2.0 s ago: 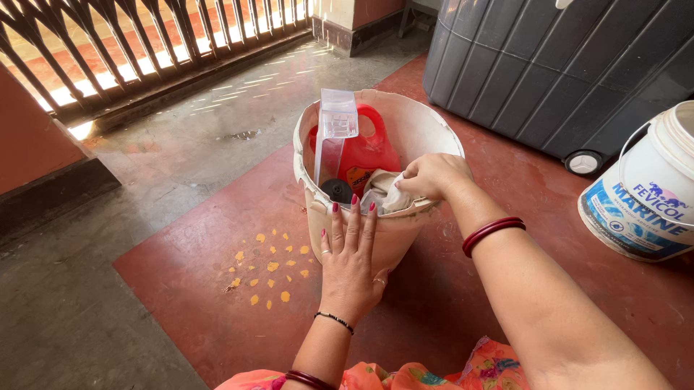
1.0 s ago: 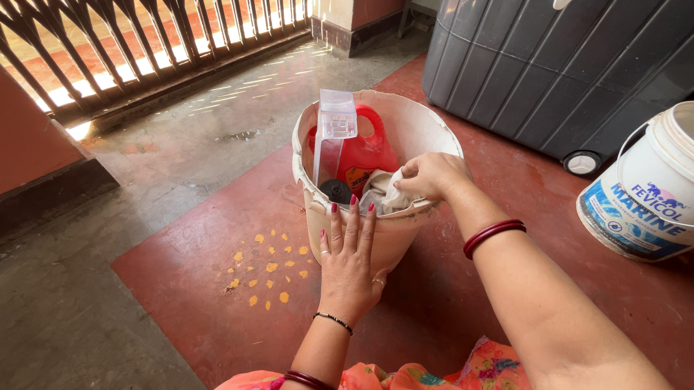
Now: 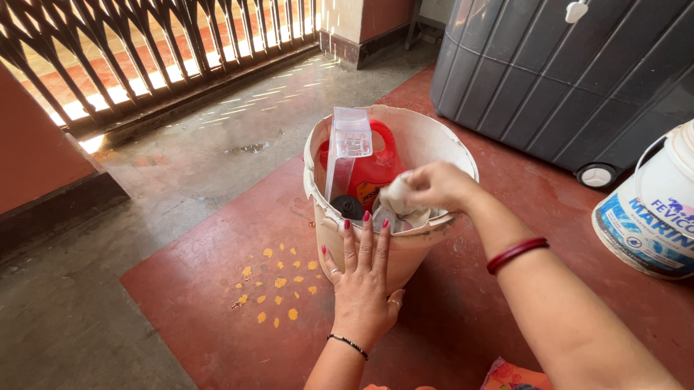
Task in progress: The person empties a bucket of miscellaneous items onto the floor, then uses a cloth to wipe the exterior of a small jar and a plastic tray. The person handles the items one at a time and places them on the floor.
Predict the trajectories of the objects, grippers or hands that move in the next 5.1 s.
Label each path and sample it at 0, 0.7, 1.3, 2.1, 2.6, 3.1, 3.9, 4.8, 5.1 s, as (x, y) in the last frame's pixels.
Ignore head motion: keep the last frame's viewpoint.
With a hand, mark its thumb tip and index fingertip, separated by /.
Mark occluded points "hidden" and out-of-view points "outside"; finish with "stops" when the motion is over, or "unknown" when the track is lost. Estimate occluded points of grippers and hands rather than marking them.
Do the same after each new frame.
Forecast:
off-white cloth: (401, 199) (372, 253) (514, 229) (366, 184) (623, 141) (634, 340) (479, 338) hidden hidden
clear slotted plastic tray: (346, 153) (346, 153) (346, 153) (338, 148) (466, 118) (506, 230) (382, 278) (206, 264) (214, 295)
left hand: (402, 296)/(386, 220) (379, 253)/(364, 223) (393, 267)/(375, 224) (381, 273)/(351, 223) (391, 272)/(354, 214) (354, 241)/(350, 219) (342, 236)/(350, 222) (148, 262)/(150, 240) (91, 285)/(114, 257)
right hand: (403, 201)/(400, 186) (430, 241)/(395, 209) (531, 244)/(532, 224) (360, 124)/(356, 133) outside/(653, 50) (642, 292)/(626, 272) outside/(474, 389) (283, 355)/(266, 347) (270, 349)/(257, 344)

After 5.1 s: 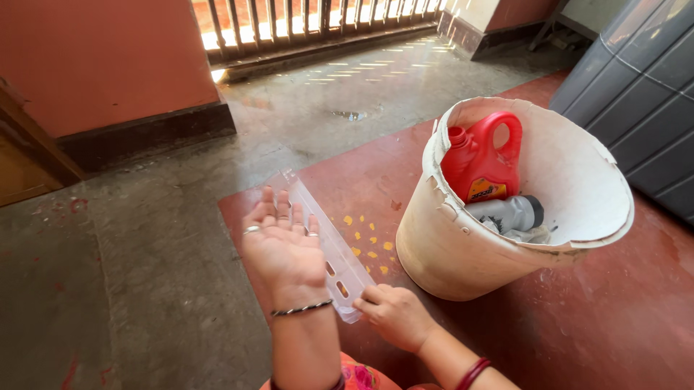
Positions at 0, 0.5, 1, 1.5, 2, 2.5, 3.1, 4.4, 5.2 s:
worn cream plastic bucket: (510, 198) (510, 198) (525, 205) (534, 236) (527, 221) (516, 213) (503, 211) (518, 219) (468, 191)
off-white cloth: hidden hidden (532, 285) (531, 364) (544, 333) (565, 279) outside (621, 308) outside
clear slotted plastic tray: (323, 247) (349, 247) stops
red plastic jug: (484, 163) (484, 163) (484, 163) (484, 163) (484, 163) (465, 208) outside outside outside
grey bottle with black cap: (504, 213) (504, 213) (504, 213) (504, 213) (504, 213) (504, 213) (504, 213) (494, 247) outside
left hand: (257, 209)/(268, 187) (287, 192)/(305, 168) (485, 223)/(442, 190) (465, 236)/(462, 197) (462, 249)/(443, 192) (453, 247)/(434, 194) (452, 250)/(437, 193) (463, 252)/(447, 196) (435, 238)/(409, 191)
right hand: (368, 316)/(358, 307) (396, 287)/(383, 279) (528, 271)/(536, 279) (527, 350)/(531, 347) (542, 291)/(532, 265) (540, 246)/(534, 225) outside (573, 287)/(548, 230) outside

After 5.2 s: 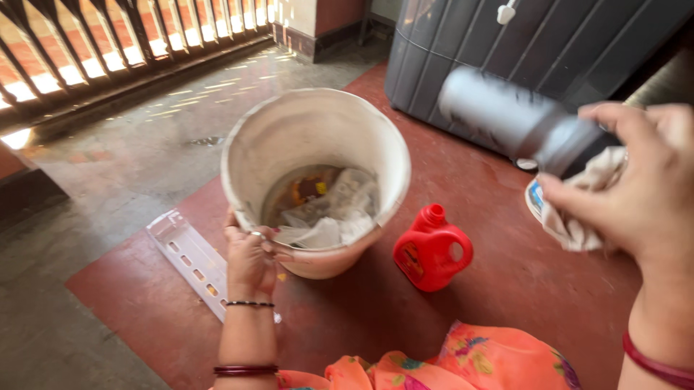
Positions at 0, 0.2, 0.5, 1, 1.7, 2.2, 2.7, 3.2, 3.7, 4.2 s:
worn cream plastic bucket: (316, 182) (309, 180) (324, 183) (316, 181) (341, 182) (329, 187) (328, 185) (331, 180) (335, 182) (359, 192)
off-white cloth: (580, 211) (535, 283) (444, 313) (437, 303) (358, 260) (386, 150) (465, 137) (526, 127) (515, 232) (380, 232)
grey bottle with black cap: (526, 122) (488, 227) (406, 276) (394, 263) (399, 263) stops
clear plastic bag: (334, 214) (334, 214) (334, 214) (334, 214) (341, 212) (343, 169) (427, 162) (500, 155) (452, 207) (452, 207)
brown jar with orange label: (308, 190) (308, 190) (308, 190) (308, 190) (308, 190) (308, 190) (308, 190) (308, 190) (308, 190) (327, 188)
left hand: (270, 233)/(238, 199) (271, 236)/(236, 205) (275, 236)/(244, 204) (276, 230)/(242, 202) (287, 235)/(258, 199) (283, 234)/(256, 198) (283, 232)/(251, 202) (281, 231)/(254, 199) (285, 234)/(258, 199) (298, 240)/(273, 195)
right hand: (540, 182)/(578, 123) (509, 269)/(522, 214) (425, 293)/(418, 249) (414, 274)/(408, 226) (348, 247)/(339, 229) (391, 80)/(378, 69) unknown

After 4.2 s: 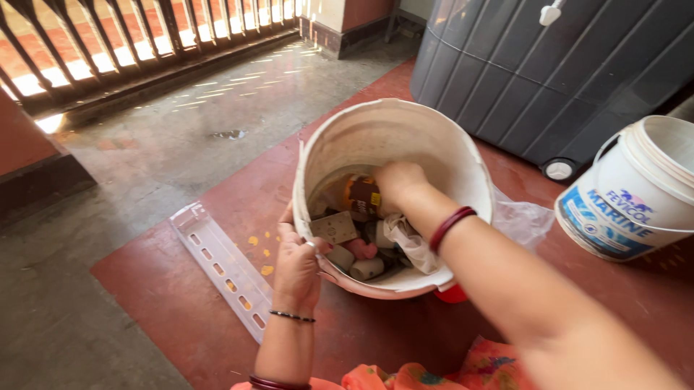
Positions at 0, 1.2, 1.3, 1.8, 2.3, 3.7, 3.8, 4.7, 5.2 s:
worn cream plastic bucket: (393, 198) (318, 183) (308, 182) (292, 173) (294, 181) (307, 197) (296, 190) (317, 196) (322, 205)
off-white cloth: (410, 241) (537, 247) (573, 281) (459, 295) (434, 317) (427, 269) (437, 273) (420, 283) (348, 280)
brown jar with orange label: (363, 195) (507, 144) (541, 185) (395, 298) (392, 283) (377, 303) stops
small white jar with blue lid: (385, 233) (385, 233) (385, 233) (385, 233) (385, 233) (446, 197) (474, 219) hidden hidden
dark ladle: hidden (344, 240) (344, 240) (344, 240) (344, 240) (344, 240) (344, 240) (344, 240) (306, 221)
left hand: (326, 247)/(301, 198) (255, 237)/(223, 201) (250, 238)/(217, 204) (261, 250)/(212, 220) (260, 261)/(211, 231) (242, 242)/(214, 220) (238, 242)/(208, 225) (249, 231)/(221, 221) (244, 235)/(222, 216)
right hand: (384, 215)/(385, 185) (496, 202)/(533, 112) (530, 236)/(565, 153) (406, 293)/(392, 269) (393, 313)/(382, 301) (443, 219)/(466, 177) (468, 236)/(496, 204) (421, 241)/(440, 246) (329, 250)/(334, 235)

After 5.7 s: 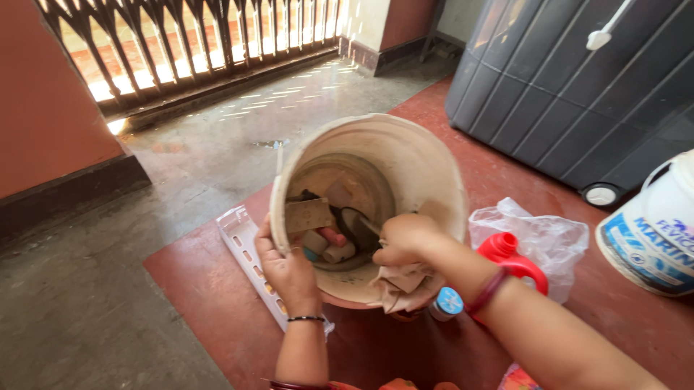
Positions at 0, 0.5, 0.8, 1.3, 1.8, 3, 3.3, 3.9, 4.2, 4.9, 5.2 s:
worn cream plastic bucket: (369, 210) (349, 200) (343, 194) (344, 193) (357, 196) (362, 204) (344, 195) (348, 195) (353, 198) (372, 206) (375, 205)
off-white cloth: (403, 286) outside outside (481, 358) (480, 327) (412, 263) (515, 317) (460, 378) (462, 342) (352, 266) (359, 247)
dark ladle: (363, 229) (521, 264) (551, 280) (450, 312) (433, 347) stops
small pink bottle: (332, 235) (332, 235) (332, 235) (332, 235) (332, 235) (367, 215) (498, 267) (440, 317) (435, 327) stops
beige switch box: (308, 214) (308, 214) (308, 214) (308, 214) (308, 214) (308, 214) (308, 214) (308, 214) (308, 214) (314, 212) (320, 204)
left hand: (296, 230)/(277, 215) (294, 238)/(267, 223) (298, 239)/(269, 227) (297, 237)/(271, 225) (299, 235)/(274, 221) (297, 229)/(274, 214) (299, 237)/(264, 223) (294, 236)/(264, 225) (297, 235)/(266, 224) (298, 233)/(280, 210) (301, 232)/(281, 208)
right hand: (379, 259)/(392, 252) (675, 315)/(609, 299) (652, 318)/(615, 309) (468, 322)/(458, 307) (464, 283)/(468, 279) (390, 199)/(391, 199) (521, 240)/(511, 246) (448, 328)/(455, 315) (450, 291)/(456, 283) (330, 234)/(323, 225) (341, 219)/(343, 212)

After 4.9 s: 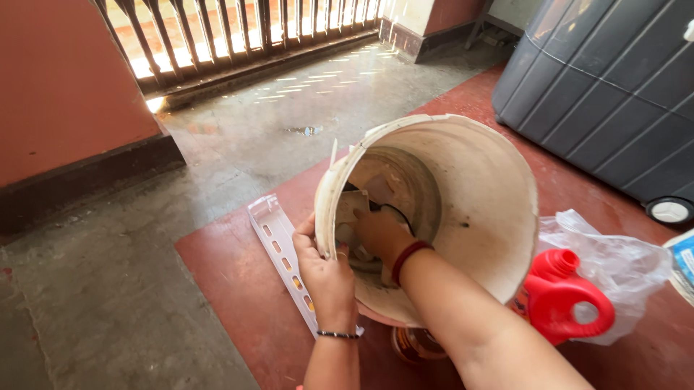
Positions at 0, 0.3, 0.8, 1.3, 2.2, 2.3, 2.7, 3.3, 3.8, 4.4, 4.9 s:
off-white cloth: (388, 273) (400, 256) outside outside (401, 269) (402, 268) (474, 291) outside outside (438, 324) (387, 281)
beige switch box: (351, 211) (360, 205) (598, 371) (498, 352) (495, 354) (494, 354) (493, 355) (493, 355) (493, 355) (493, 355) hidden
black-handled round strainer: (388, 213) (388, 213) (388, 213) (388, 213) (382, 221) (384, 224) (419, 218) (685, 375) (508, 330) hidden hidden
left hand: (341, 242)/(323, 215) (344, 240)/(324, 212) (341, 241)/(321, 222) (346, 246)/(321, 227) (341, 245)/(321, 217) (342, 245)/(321, 217) (344, 240)/(326, 218) (343, 246)/(320, 232) (338, 242)/(317, 226) (341, 248)/(320, 224) (339, 244)/(320, 217)
right hand: (367, 237)/(360, 226) (382, 224)/(384, 216) (630, 378)/(641, 363) (531, 373)/(526, 361) (379, 244)/(404, 224) (381, 245)/(404, 232) (432, 258)/(457, 198) outside (537, 372)/(528, 306) (391, 262)/(375, 231) (355, 254)/(347, 238)

